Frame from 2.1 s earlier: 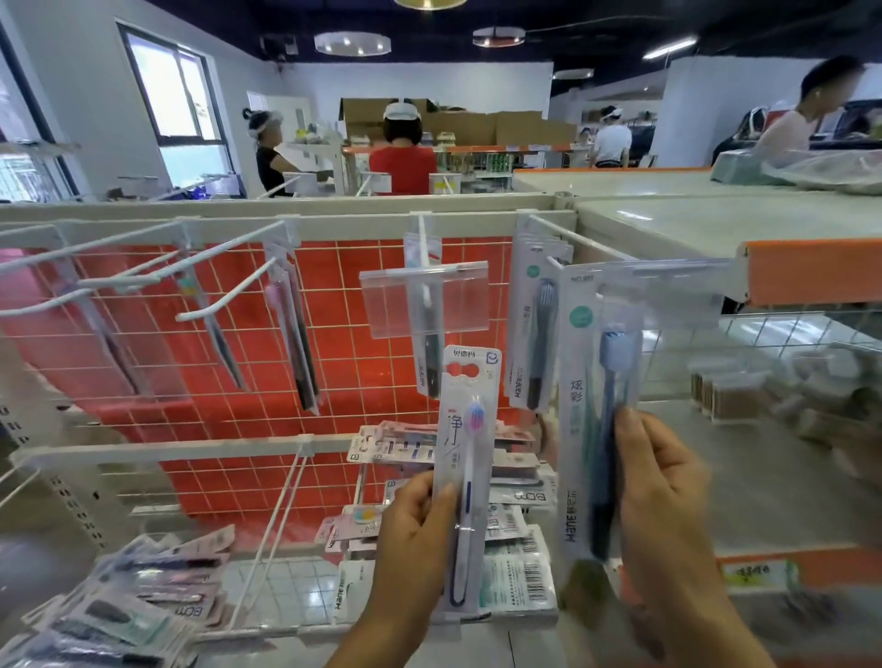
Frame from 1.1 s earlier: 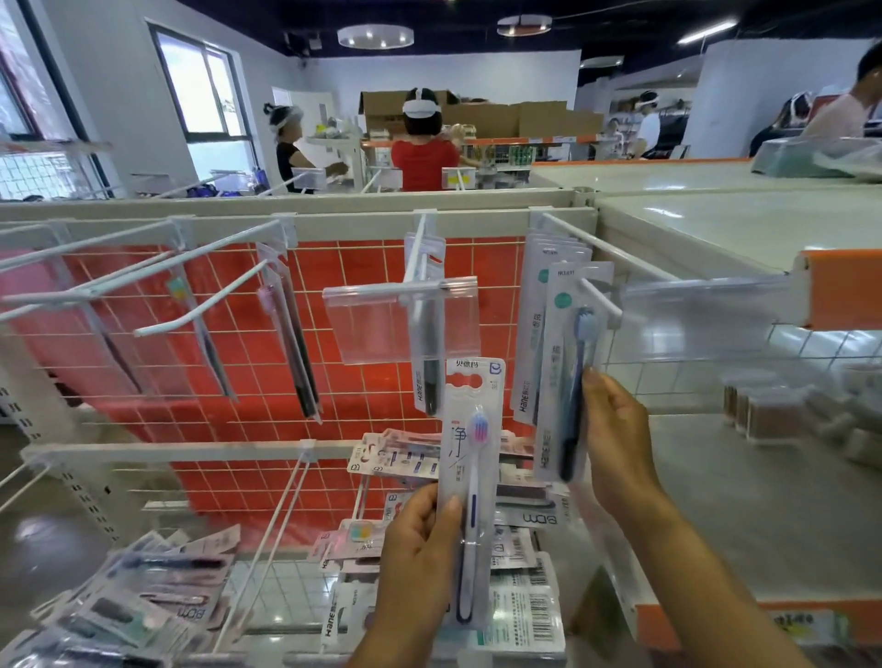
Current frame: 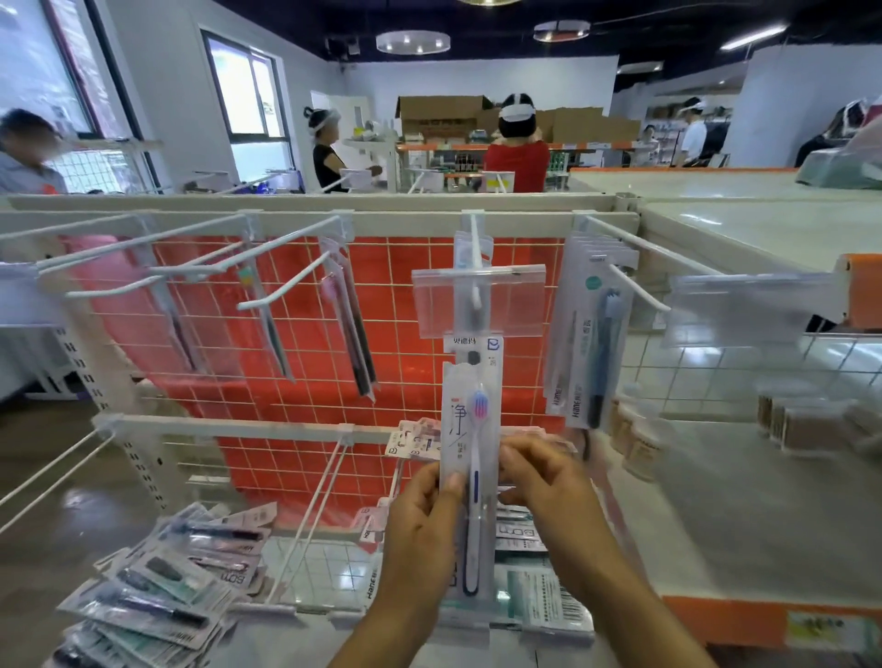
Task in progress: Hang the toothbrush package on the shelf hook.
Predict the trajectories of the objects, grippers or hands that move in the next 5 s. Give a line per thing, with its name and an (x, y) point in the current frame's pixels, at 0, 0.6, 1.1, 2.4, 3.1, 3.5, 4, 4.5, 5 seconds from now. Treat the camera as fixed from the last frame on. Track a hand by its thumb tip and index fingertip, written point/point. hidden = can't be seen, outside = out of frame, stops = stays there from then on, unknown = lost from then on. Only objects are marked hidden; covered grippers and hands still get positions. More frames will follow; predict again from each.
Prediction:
BOMI toothbrush package with pink and blue bristles: (471, 471) (337, 489) (213, 520) (26, 507) (111, 597) (182, 638) (205, 665) (209, 627) (277, 625)
left hand: (460, 464)/(483, 462) (324, 489)/(340, 477) (192, 524)/(209, 514) outside/(40, 497) (106, 595)/(110, 589) (178, 638)/(184, 634) (203, 659)/(205, 659) (207, 622)/(214, 621) (266, 621)/(280, 619)
right hand: (498, 446)/(476, 450) (357, 477)/(336, 486) (239, 509)/(215, 517) (50, 504)/(20, 508) (126, 599)/(110, 600) (195, 628)/(184, 630) (234, 648)/(228, 638) (248, 661)/(254, 640) outside/(260, 657)

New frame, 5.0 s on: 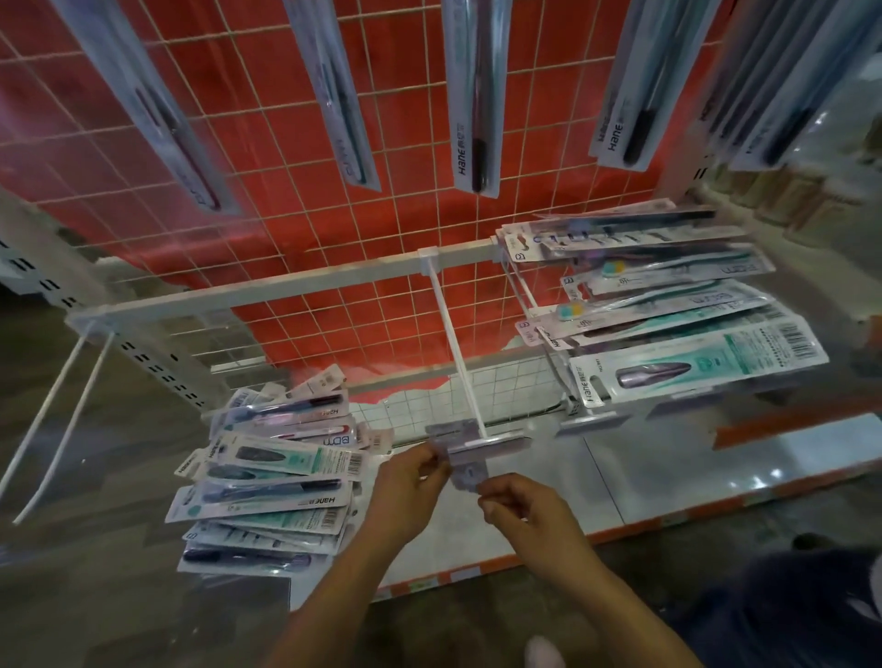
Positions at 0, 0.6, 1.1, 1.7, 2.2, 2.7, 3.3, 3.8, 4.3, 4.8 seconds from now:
BOMI toothbrush package with pink and blue bristles: (460, 457) (479, 467) (463, 469) (471, 469) (481, 455) (481, 445) (474, 449) (449, 357) (438, 327) (440, 318)
left hand: (450, 458)/(458, 452) (463, 465)/(475, 459) (448, 465)/(460, 461) (453, 458)/(465, 460) (463, 449)/(474, 455) (468, 443)/(476, 459) (458, 435)/(476, 434) (450, 379)/(445, 383) (443, 321)/(447, 319) (427, 351)/(422, 343)
right hand: (481, 497)/(473, 487) (497, 462)/(502, 448) (485, 454)/(480, 439) (493, 443)/(485, 437) (498, 433)/(489, 425) (498, 426)/(490, 423) (493, 422)/(488, 430) (461, 344)/(457, 354) (445, 299)/(440, 309) (476, 348)/(471, 349)

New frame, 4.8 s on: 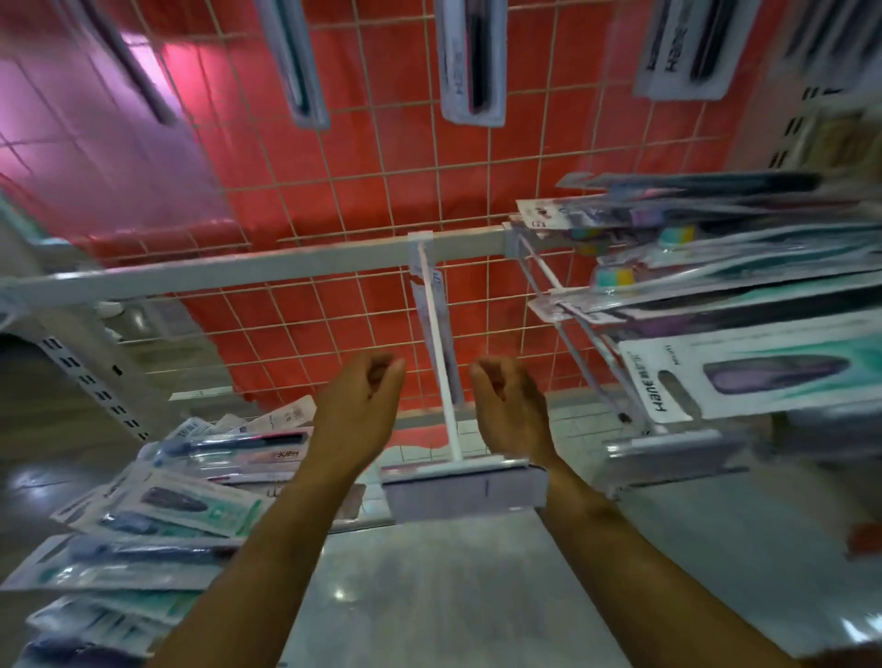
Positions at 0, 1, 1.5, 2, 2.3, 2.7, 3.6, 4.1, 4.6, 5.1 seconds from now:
pink Hane toothbrush package: (744, 306) (744, 306) (744, 306) (744, 306) (809, 252) (838, 10) (749, 13) hidden hidden hidden
BOMI toothbrush package with green and yellow bristles: (717, 280) (717, 280) (717, 280) (719, 288) (741, 280) (742, 81) (771, 69) outside outside outside
left hand: (402, 356)/(401, 352) (567, 311)/(559, 282) (645, 313)/(595, 263) (598, 242)/(578, 233) (583, 184)/(566, 190) (689, 160)/(663, 151) (694, 54)/(718, 63) outside unknown
right hand: (474, 359)/(468, 363) (619, 467)/(592, 507) (726, 309)/(683, 231) (704, 298)/(664, 239) (722, 259)/(707, 231) (796, 20)/(767, 16) outside outside outside outside

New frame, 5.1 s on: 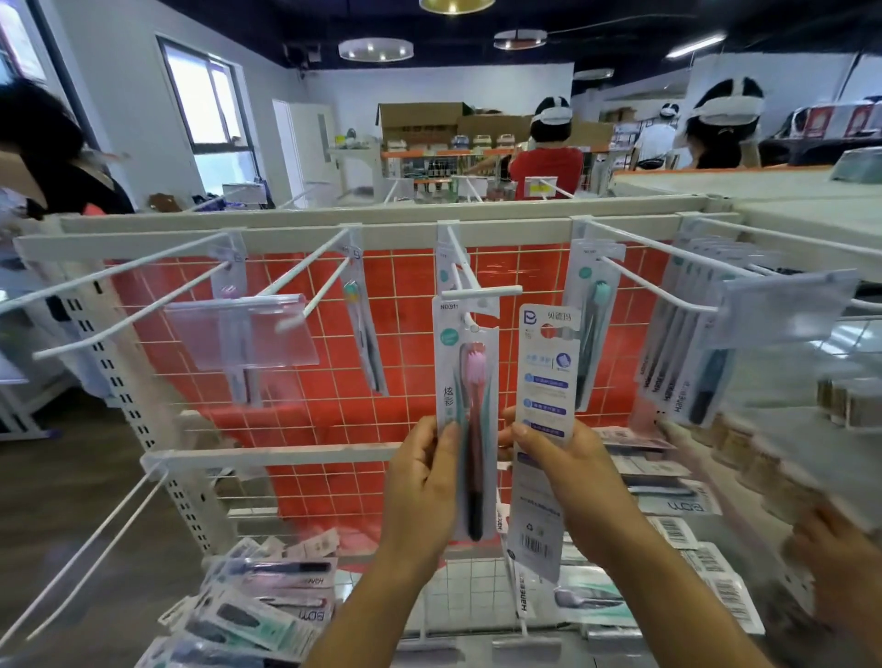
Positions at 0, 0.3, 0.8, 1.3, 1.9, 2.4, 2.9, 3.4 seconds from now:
pink Hane toothbrush package: (467, 420) (461, 389) (452, 333) (452, 324) stops
BOMI toothbrush package with green and yellow bristles: (543, 441) (541, 430) (526, 421) (526, 423) (522, 432) (505, 444) (418, 470) (317, 450)
left hand: (460, 419)/(478, 431) (450, 390)/(465, 406) (444, 333)/(457, 345) (440, 391)/(446, 399) (512, 447)/(529, 431) (493, 460)/(510, 453) (404, 490)/(417, 476) (281, 490)/(302, 472)
right hand: (511, 423)/(498, 415) (516, 405)/(501, 415) (537, 381)/(498, 389) (531, 385)/(499, 398) (534, 395)/(517, 404) (512, 427)/(496, 418) (427, 459)/(410, 458) (312, 467)/(298, 462)

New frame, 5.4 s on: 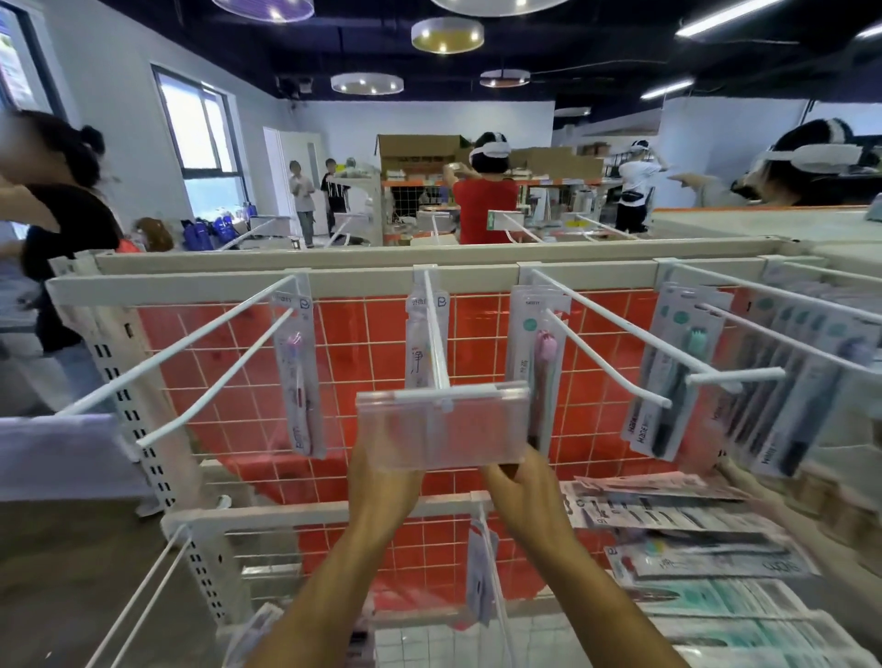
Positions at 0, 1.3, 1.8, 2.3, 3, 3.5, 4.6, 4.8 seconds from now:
purple Hane toothbrush package: hidden hidden hidden hidden (748, 620) (669, 587) (579, 568) (585, 579)
purple Hane toothbrush package: (751, 650) (751, 650) (751, 650) outside (764, 616) (730, 603) (662, 606) (663, 602)
left hand: (410, 444)/(419, 453) outside/(644, 620) outside/(641, 611) outside/(635, 599) (642, 568)/(617, 532) (671, 565)/(649, 512) (572, 536)/(580, 512) (580, 547)/(586, 526)
right hand: (472, 447)/(465, 450) outside/(651, 618) outside/(649, 621) outside/(644, 619) (670, 609)/(682, 575) (650, 540)/(642, 492) (641, 478)/(607, 485) (647, 477)/(622, 489)

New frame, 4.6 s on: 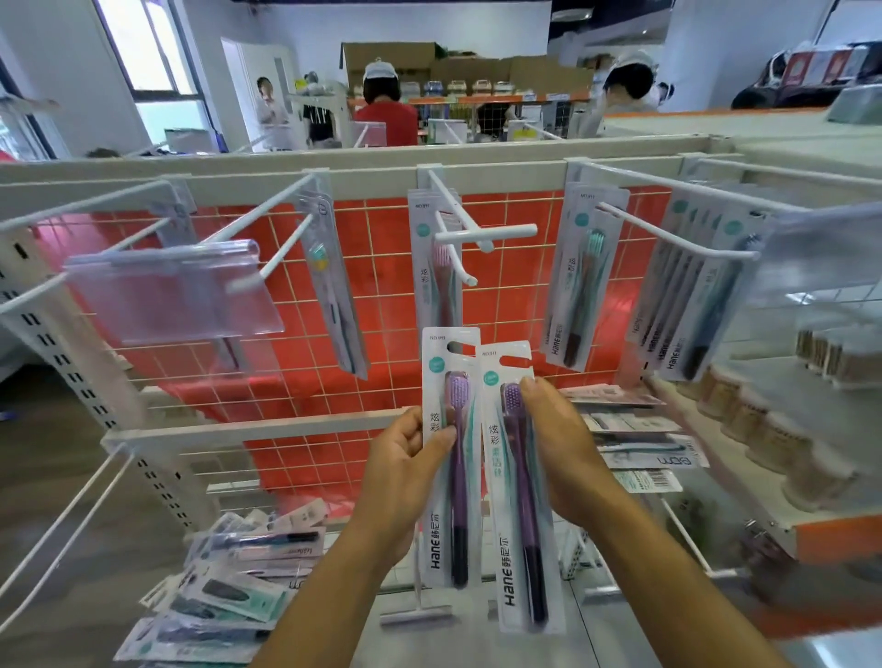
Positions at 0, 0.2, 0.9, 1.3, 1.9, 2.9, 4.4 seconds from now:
purple Hane toothbrush package: (452, 457) (459, 466) (517, 483) (504, 502) (477, 523) (396, 539) outside
purple Hane toothbrush package: (521, 485) (522, 481) (588, 494) (567, 501) (538, 524) (459, 536) outside
left hand: (450, 430)/(459, 408) (456, 439)/(468, 422) (512, 437)/(526, 418) (503, 461)/(519, 441) (482, 483)/(494, 459) (393, 486)/(413, 478) outside/(408, 651)
right hand: (519, 376)/(489, 384) (523, 374)/(502, 387) (587, 386)/(571, 359) (549, 447)/(579, 391) (517, 464)/(527, 439) (450, 474)/(438, 453) (431, 666)/(421, 647)

